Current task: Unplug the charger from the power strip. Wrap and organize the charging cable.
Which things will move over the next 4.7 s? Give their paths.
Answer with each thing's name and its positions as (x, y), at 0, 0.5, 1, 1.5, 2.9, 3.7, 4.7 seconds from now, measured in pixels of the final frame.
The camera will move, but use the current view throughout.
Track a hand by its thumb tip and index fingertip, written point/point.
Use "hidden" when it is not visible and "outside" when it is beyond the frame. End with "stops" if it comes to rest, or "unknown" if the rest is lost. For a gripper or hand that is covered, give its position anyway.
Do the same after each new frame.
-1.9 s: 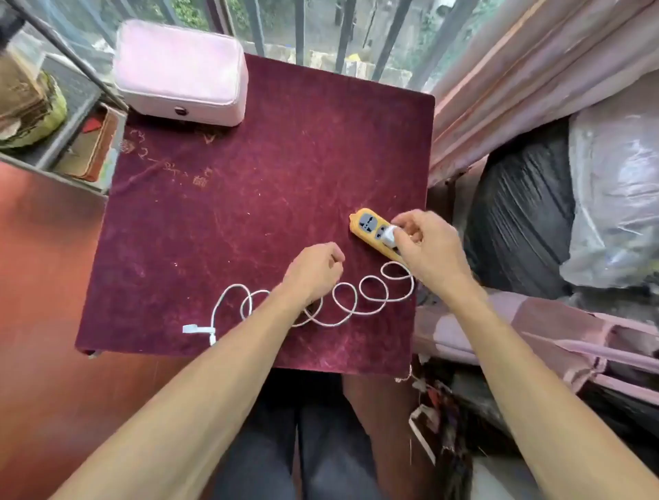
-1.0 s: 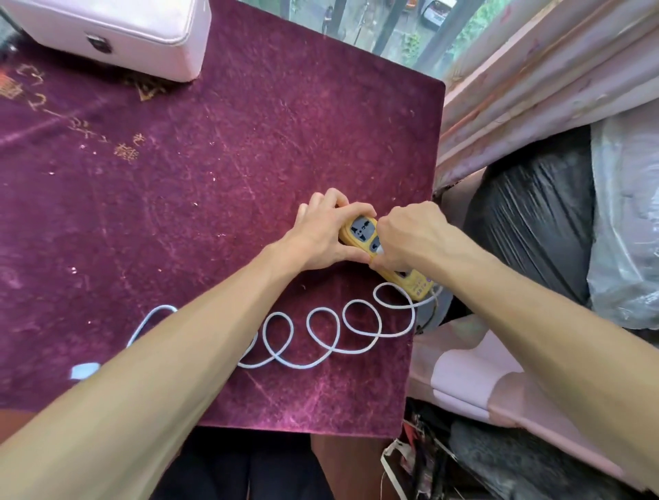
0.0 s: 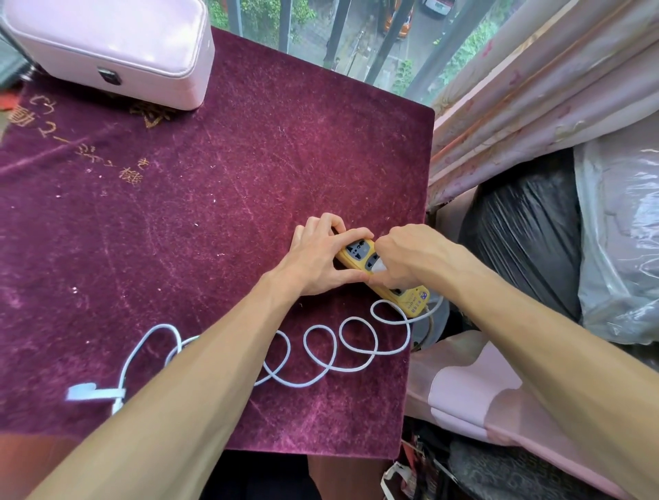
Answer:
white charger plug: (379, 266) (382, 266) (387, 264) (392, 326) (273, 410) outside hidden
white charging cable: (308, 355) (308, 355) (308, 355) (279, 360) (215, 340) (243, 412) (281, 426)
left hand: (371, 273)/(371, 234) (367, 272)/(369, 232) (369, 273)/(371, 234) (285, 293)/(295, 285) (279, 368)/(297, 378) outside unknown
right hand: (364, 272)/(388, 254) (368, 270)/(388, 260) (373, 276)/(396, 265) (345, 336)/(354, 318) (297, 386)/(272, 392) outside unknown

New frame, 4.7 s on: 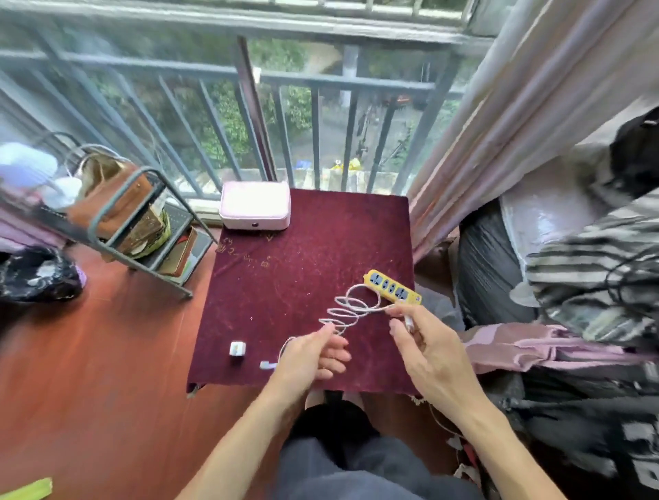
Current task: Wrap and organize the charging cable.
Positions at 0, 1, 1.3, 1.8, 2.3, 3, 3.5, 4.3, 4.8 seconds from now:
white charging cable: (348, 308) (325, 348) (324, 361) (310, 392) (344, 423) (356, 391) (359, 381) (315, 366) (319, 378)
left hand: (327, 326)/(343, 346) (355, 261)/(386, 276) (355, 296)/(390, 275) (315, 287)/(345, 270) (301, 265)/(330, 243) (303, 249)/(331, 234) (339, 298)/(326, 334) (343, 304)/(342, 350) (359, 324)/(407, 330)
right hand: (394, 322)/(386, 317) (369, 305)/(364, 266) (336, 290)/(327, 287) (311, 332)/(297, 361) (308, 350)/(297, 310) (353, 332)/(333, 325) (346, 330)/(335, 319) (340, 334)/(324, 308) (333, 313)/(309, 335)

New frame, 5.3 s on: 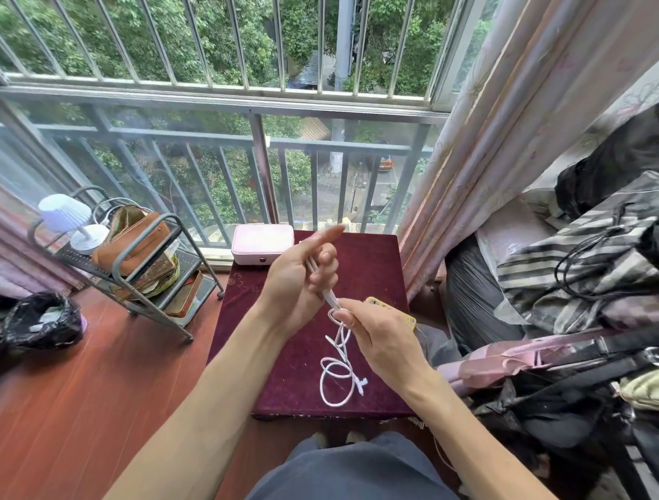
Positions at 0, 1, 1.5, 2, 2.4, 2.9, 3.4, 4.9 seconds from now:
white charging cable: (337, 350) (331, 348) (307, 325) (369, 383) (356, 357) (382, 367) (397, 321) (344, 359)
left hand: (326, 238)/(348, 234) (347, 253)/(355, 242) (327, 228)/(342, 230) (289, 209)/(310, 204) (290, 209)/(286, 193) (347, 254)/(349, 289) (368, 271)/(374, 308) (351, 204)/(401, 221)
right hand: (339, 309)/(339, 313) (360, 287)/(347, 277) (326, 295)/(315, 300) (338, 314)/(327, 312) (347, 312)/(340, 290) (364, 278)/(354, 262) (371, 241)/(362, 228) (335, 317)/(335, 299)

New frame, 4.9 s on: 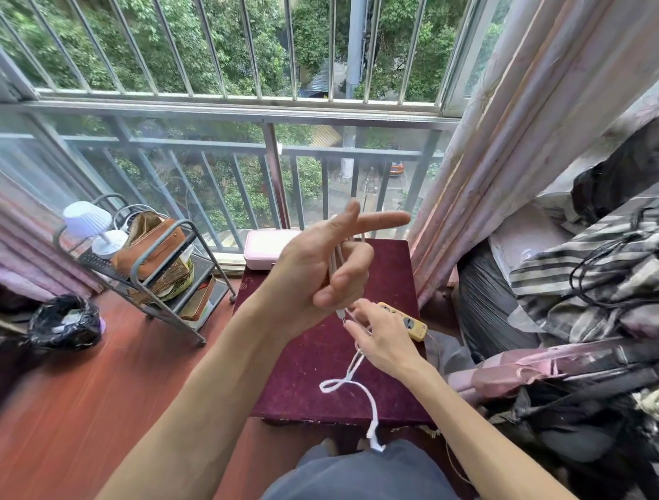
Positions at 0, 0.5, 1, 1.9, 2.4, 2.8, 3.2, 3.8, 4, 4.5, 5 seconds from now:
white charging cable: (353, 364) (352, 305) (328, 365) (392, 363) (411, 346) (381, 355) (376, 336) (339, 384) (353, 410) (328, 299) (373, 347)
left hand: (359, 212)/(408, 228) (379, 251)/(405, 257) (354, 244)/(378, 239) (363, 274)/(359, 298) (359, 254)/(382, 315) (366, 250)/(363, 301) (362, 245)/(356, 287) (353, 214)/(374, 227) (346, 227)/(366, 237) (341, 248)/(358, 252) (367, 271)/(361, 317)

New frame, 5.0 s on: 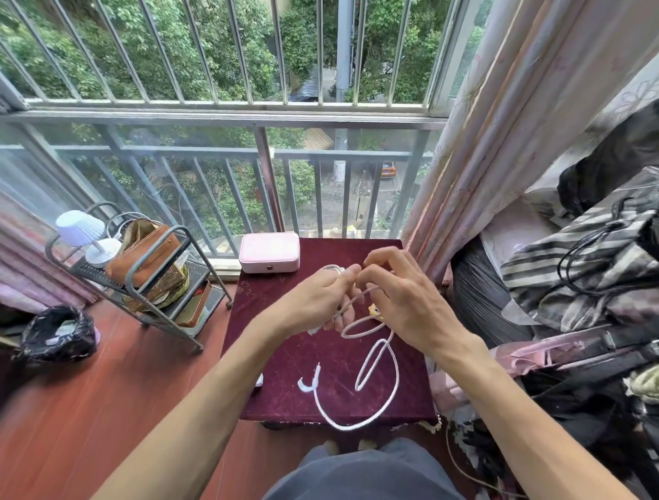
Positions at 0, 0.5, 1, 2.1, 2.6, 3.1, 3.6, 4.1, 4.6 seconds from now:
white charging cable: (369, 340) (356, 296) (318, 315) (331, 261) (314, 246) (327, 242) (336, 338) (365, 326) (330, 302)
left hand: (360, 265)/(356, 311) (359, 284)/(329, 305) (343, 249)/(342, 276) (221, 204)/(234, 221) (189, 154)/(211, 170) (217, 162)/(231, 187) (371, 258)/(384, 276) (386, 265)/(414, 261) (337, 257)/(348, 251)
right hand: (374, 291)/(362, 284) (373, 297)/(381, 282) (354, 278)/(349, 289) (414, 295)/(408, 306) (408, 355)/(407, 356) (429, 345)/(430, 338) (363, 273)/(352, 273) (379, 249)/(395, 220) (347, 327)/(341, 337)

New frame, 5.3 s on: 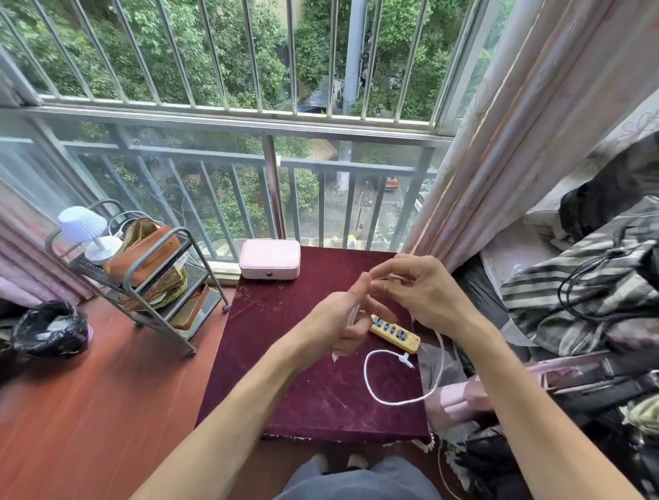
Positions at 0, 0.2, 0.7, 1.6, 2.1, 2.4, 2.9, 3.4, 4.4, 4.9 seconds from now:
white charging cable: (353, 315) (347, 309) (350, 326) (323, 269) (348, 306) (344, 288) (369, 299) (353, 289) (336, 271) (363, 310)
left hand: (368, 273)/(396, 323) (366, 273)/(376, 310) (353, 257)/(376, 265) (344, 274)/(352, 277) (362, 271)/(357, 331) (368, 283)/(358, 320) (404, 313)/(437, 318) (377, 267)/(402, 257) (358, 300)/(359, 305) (387, 315)/(377, 346)
right hand: (369, 285)/(365, 284) (367, 276)/(355, 275) (341, 298)/(331, 310) (344, 330)/(348, 333) (356, 303)/(356, 295) (372, 282)/(365, 278) unknown

